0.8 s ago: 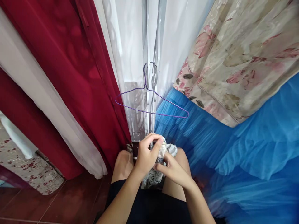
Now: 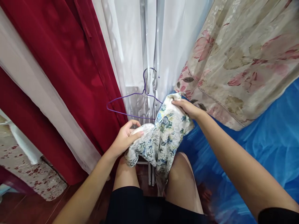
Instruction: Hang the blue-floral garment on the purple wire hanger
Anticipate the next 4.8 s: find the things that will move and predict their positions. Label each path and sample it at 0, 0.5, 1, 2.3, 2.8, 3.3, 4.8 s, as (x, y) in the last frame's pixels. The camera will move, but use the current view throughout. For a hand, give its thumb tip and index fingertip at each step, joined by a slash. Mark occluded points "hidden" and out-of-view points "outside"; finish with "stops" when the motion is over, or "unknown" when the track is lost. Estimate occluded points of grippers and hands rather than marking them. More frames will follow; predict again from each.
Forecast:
blue-floral white garment: (161, 137) (148, 135) (149, 136) (152, 152) (155, 145) (152, 140) (153, 135)
purple wire hanger: (144, 102) (144, 102) (144, 102) (163, 109) (155, 102) (155, 102) (160, 101)
left hand: (144, 133)/(140, 128) (110, 117)/(111, 117) (117, 100)/(113, 96) unknown
right hand: (172, 104)/(173, 105) (171, 111)/(167, 110) (181, 112)/(179, 115) (214, 121)/(210, 124) (205, 117)/(202, 117) (159, 154)/(159, 166) (172, 104)/(171, 110)

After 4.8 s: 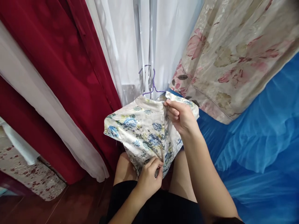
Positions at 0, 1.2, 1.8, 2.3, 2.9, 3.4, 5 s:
blue-floral white garment: (149, 131) (163, 138) (170, 165) (166, 166) (146, 135) (148, 135) (151, 134)
left hand: (160, 168)/(165, 170) (125, 131)/(125, 134) (160, 148)/(163, 149) (147, 167)/(144, 165) (118, 104)/(120, 104) (118, 108)/(119, 110) (114, 103)/(116, 107)
right hand: (165, 101)/(165, 107) (175, 139)/(175, 144) (168, 164)/(156, 170) (177, 157)/(178, 158) (167, 115)/(166, 119) (170, 117)/(169, 121) (193, 109)/(179, 115)

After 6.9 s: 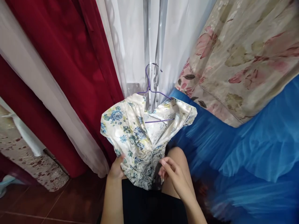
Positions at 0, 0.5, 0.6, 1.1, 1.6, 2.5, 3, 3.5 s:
blue-floral white garment: (144, 137) (145, 135) (147, 133) (149, 130) (148, 133) (151, 144) (157, 168) (182, 147)
left hand: (133, 150)/(134, 144) (125, 147)/(119, 146) (142, 153)/(140, 148) (157, 161)/(155, 165) (142, 118)/(143, 109) unknown
right hand: (162, 159)/(159, 164) (157, 155)/(155, 163) (154, 157)/(153, 164) (154, 117)/(157, 129) (153, 110)/(151, 118) (159, 148)/(157, 156) (154, 161)/(148, 158) (197, 126)/(201, 127)

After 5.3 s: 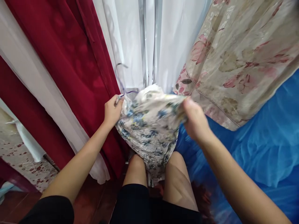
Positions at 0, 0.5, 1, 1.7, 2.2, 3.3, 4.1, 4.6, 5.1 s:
blue-floral white garment: (150, 128) (95, 164) (148, 136) (147, 132) (154, 142) (155, 132) (154, 135) (152, 128) (169, 144)
purple wire hanger: (125, 93) (114, 122) (163, 96) (156, 92) (155, 102) (158, 103) stops
right hand: (185, 98)/(169, 104) (153, 146)/(152, 120) (194, 126)/(201, 121) (188, 121)/(194, 118) (203, 149)/(210, 149) (168, 148)/(167, 154) (159, 112)/(162, 119) (155, 133)/(161, 139) (190, 154)/(191, 158)

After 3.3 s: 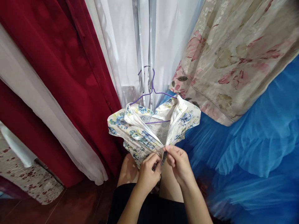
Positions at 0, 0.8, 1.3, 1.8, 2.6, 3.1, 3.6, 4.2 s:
blue-floral white garment: (152, 131) (152, 133) (149, 127) (166, 142) (159, 179) (163, 161) (146, 136) (142, 136)
left hand: (159, 161)/(161, 166) (149, 113)/(152, 108) unknown
right hand: (165, 145)/(164, 152) (156, 110)/(159, 117) (152, 131)/(158, 137) (187, 150)/(188, 154) (153, 184)/(148, 176) (178, 148)/(179, 148) (171, 119)/(168, 122) (169, 123)/(167, 125)

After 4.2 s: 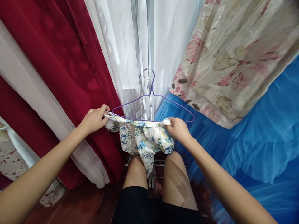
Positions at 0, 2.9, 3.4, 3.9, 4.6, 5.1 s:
blue-floral white garment: (143, 138) hidden (139, 150) (137, 143) (140, 139) (141, 139)
right hand: (169, 125)/(167, 128) (166, 192)/(158, 185) (153, 190)/(149, 188) (151, 157)/(152, 164) (149, 155)/(150, 160) (149, 156)/(150, 164)

